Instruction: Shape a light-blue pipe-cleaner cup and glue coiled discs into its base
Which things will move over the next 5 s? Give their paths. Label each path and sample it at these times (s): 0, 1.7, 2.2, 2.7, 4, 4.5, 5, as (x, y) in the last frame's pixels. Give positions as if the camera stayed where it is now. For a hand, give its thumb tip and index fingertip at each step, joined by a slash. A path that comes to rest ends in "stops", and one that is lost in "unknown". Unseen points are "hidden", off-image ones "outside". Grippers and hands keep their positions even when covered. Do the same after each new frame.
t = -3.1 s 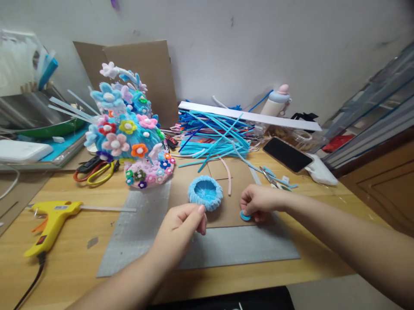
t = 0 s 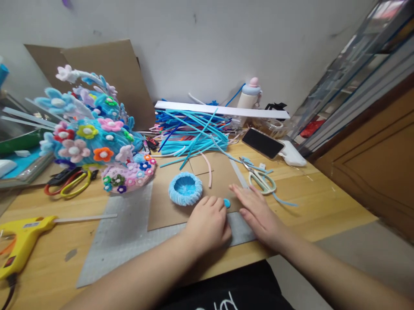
small blue coiled pipe-cleaner disc: (227, 203) hidden hidden hidden (226, 203) (227, 205) (226, 219)
right hand: (239, 212)/(229, 192) (228, 222)/(224, 198) (228, 222)/(221, 200) (229, 216)/(220, 203) (225, 202)/(228, 206) (225, 204)/(229, 209) (233, 213)/(224, 220)

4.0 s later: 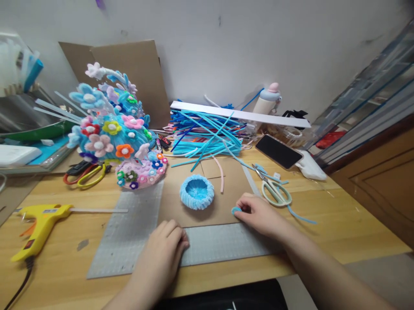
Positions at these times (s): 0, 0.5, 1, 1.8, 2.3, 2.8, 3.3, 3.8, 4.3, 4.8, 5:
small blue coiled pipe-cleaner disc: (236, 210) (237, 213) (240, 229) (202, 213) (200, 223) (205, 217) (211, 205) (205, 207) (200, 219) (192, 209) (194, 209)
left hand: (184, 238)/(184, 246) (184, 238)/(184, 245) (159, 212)/(152, 224) (182, 196)/(184, 204) (196, 218)/(204, 219) (195, 216)/(206, 216) (195, 214)/(203, 213) (191, 216)/(189, 205) (177, 202)/(178, 204) (191, 207)/(185, 216) (191, 205)/(189, 213)
right hand: (236, 209)/(239, 214) (237, 211)/(240, 217) (249, 224)/(240, 229) (205, 214)/(203, 213) (208, 220)/(203, 224) (208, 216)/(206, 218) (210, 206)/(214, 207) (202, 211)/(209, 207) (203, 220)/(202, 220) (194, 210)/(197, 212) (195, 207)/(199, 212)

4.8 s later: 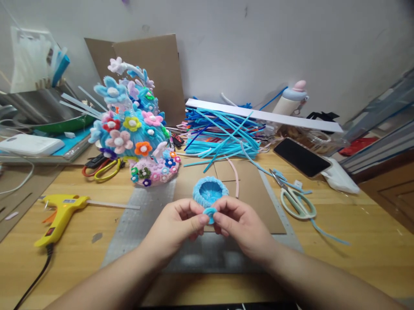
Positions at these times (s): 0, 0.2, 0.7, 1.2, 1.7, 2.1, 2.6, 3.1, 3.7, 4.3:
light-blue pipe-cleaner cup: (210, 192) (210, 192) (210, 192) (210, 192) (210, 192) (210, 192) (210, 196) (211, 200) (209, 202) (203, 206)
small blue coiled pipe-cleaner disc: (210, 215) (212, 215) (211, 215) (210, 219) (208, 211) (210, 228) (217, 198) (216, 201) (211, 203) (205, 206)
left hand: (210, 213)/(201, 221) (209, 211)/(206, 219) (214, 218)/(209, 216) (214, 217)/(209, 221) (212, 216)/(204, 219) (217, 230)/(208, 232) (212, 203)/(201, 181) (212, 208)/(205, 186) (210, 205)/(203, 187) (199, 197)/(194, 183)
right hand: (213, 216)/(215, 218) (214, 213)/(217, 218) (208, 220)/(215, 221) (211, 216)/(213, 222) (211, 213)/(212, 217) (212, 232)/(216, 242) (218, 195)/(218, 198) (218, 198)/(217, 199) (216, 199)/(212, 200) (215, 192)/(202, 191)

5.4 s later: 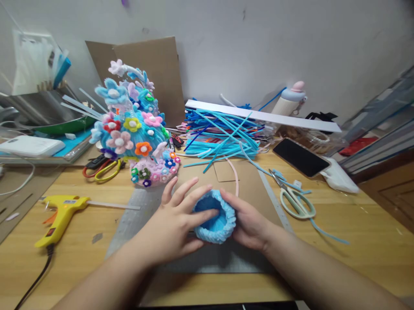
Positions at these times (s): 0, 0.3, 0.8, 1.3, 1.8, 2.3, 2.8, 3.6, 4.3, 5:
light-blue pipe-cleaner cup: (214, 216) (214, 216) (211, 207) (212, 208) (206, 206) (200, 204) (195, 195) (208, 204) (207, 206) (203, 209)
small blue coiled pipe-cleaner disc: (214, 216) (214, 214) (210, 206) (211, 207) (206, 204) hidden hidden (208, 205) (208, 206) (202, 209)
left hand: (207, 242)/(220, 214) (207, 240)/(217, 213) (206, 226)/(210, 207) (208, 229)/(216, 207) (201, 221)/(209, 204) (197, 205)/(210, 195) (205, 210)/(207, 200) (212, 227)/(212, 204) (203, 212)/(205, 205) (196, 207)/(198, 209)
right hand: (218, 191)/(205, 196) (218, 190)/(205, 196) (218, 194)/(207, 194) (220, 195)/(206, 191) (221, 191)/(205, 191) (215, 204)/(213, 183) (215, 197)/(211, 186) (220, 193)/(208, 186) (215, 198)/(206, 189) (210, 198)/(209, 186)

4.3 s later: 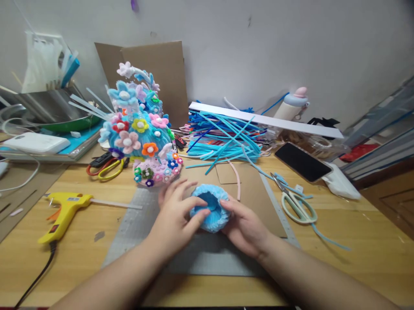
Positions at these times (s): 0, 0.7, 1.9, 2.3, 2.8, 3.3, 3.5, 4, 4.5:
small blue coiled pipe-cleaner disc: (211, 208) (205, 211) (212, 226) (208, 232) (217, 212) (218, 205) (217, 207) (213, 214) (212, 218)
yellow hot glue gun: (68, 208) (68, 208) (68, 208) (68, 208) (80, 219) (94, 232) (101, 238) (157, 251) (159, 251)
left hand: (206, 213)/(208, 206) (199, 208)/(200, 210) (213, 230)/(207, 231) (202, 227)/(198, 227) unknown
right hand: (218, 199)/(210, 190) (213, 200)/(212, 187) (215, 233)/(219, 234) (212, 231)/(215, 236) (223, 212)/(223, 219) (225, 207)/(225, 213) (223, 208)/(223, 214) (218, 216)/(218, 220) (216, 219)/(218, 221)

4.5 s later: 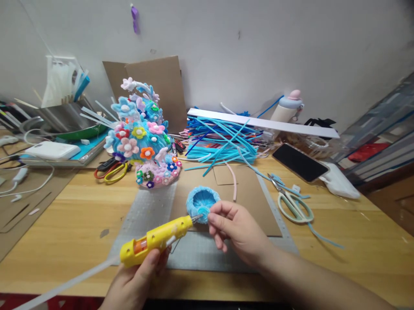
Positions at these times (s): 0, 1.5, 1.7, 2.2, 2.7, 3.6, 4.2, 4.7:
light-blue pipe-cleaner cup: (203, 203) (203, 203) (203, 203) (203, 203) (203, 203) (203, 203) (207, 204) (209, 211)
small blue coiled pipe-cleaner disc: (203, 214) (203, 215) (206, 212) (202, 218) (206, 209) (221, 186) (209, 194) (207, 208)
yellow hot glue gun: (155, 244) (153, 245) (155, 247) (152, 245) (154, 247) (93, 208) stops
left hand: (159, 246)/(164, 242) (157, 249)/(160, 252) (157, 251)/(159, 247) (156, 247)/(161, 251) (154, 249)/(162, 252) (95, 215)/(86, 218) (210, 226)/(198, 180) (209, 229)/(210, 191)
right hand: (206, 214)/(209, 218) (207, 216)/(211, 220) (208, 214)/(212, 218) (205, 217)/(210, 223) (211, 208)/(215, 215) (225, 186)/(227, 194) (212, 196)/(213, 199) (212, 208)/(213, 211)

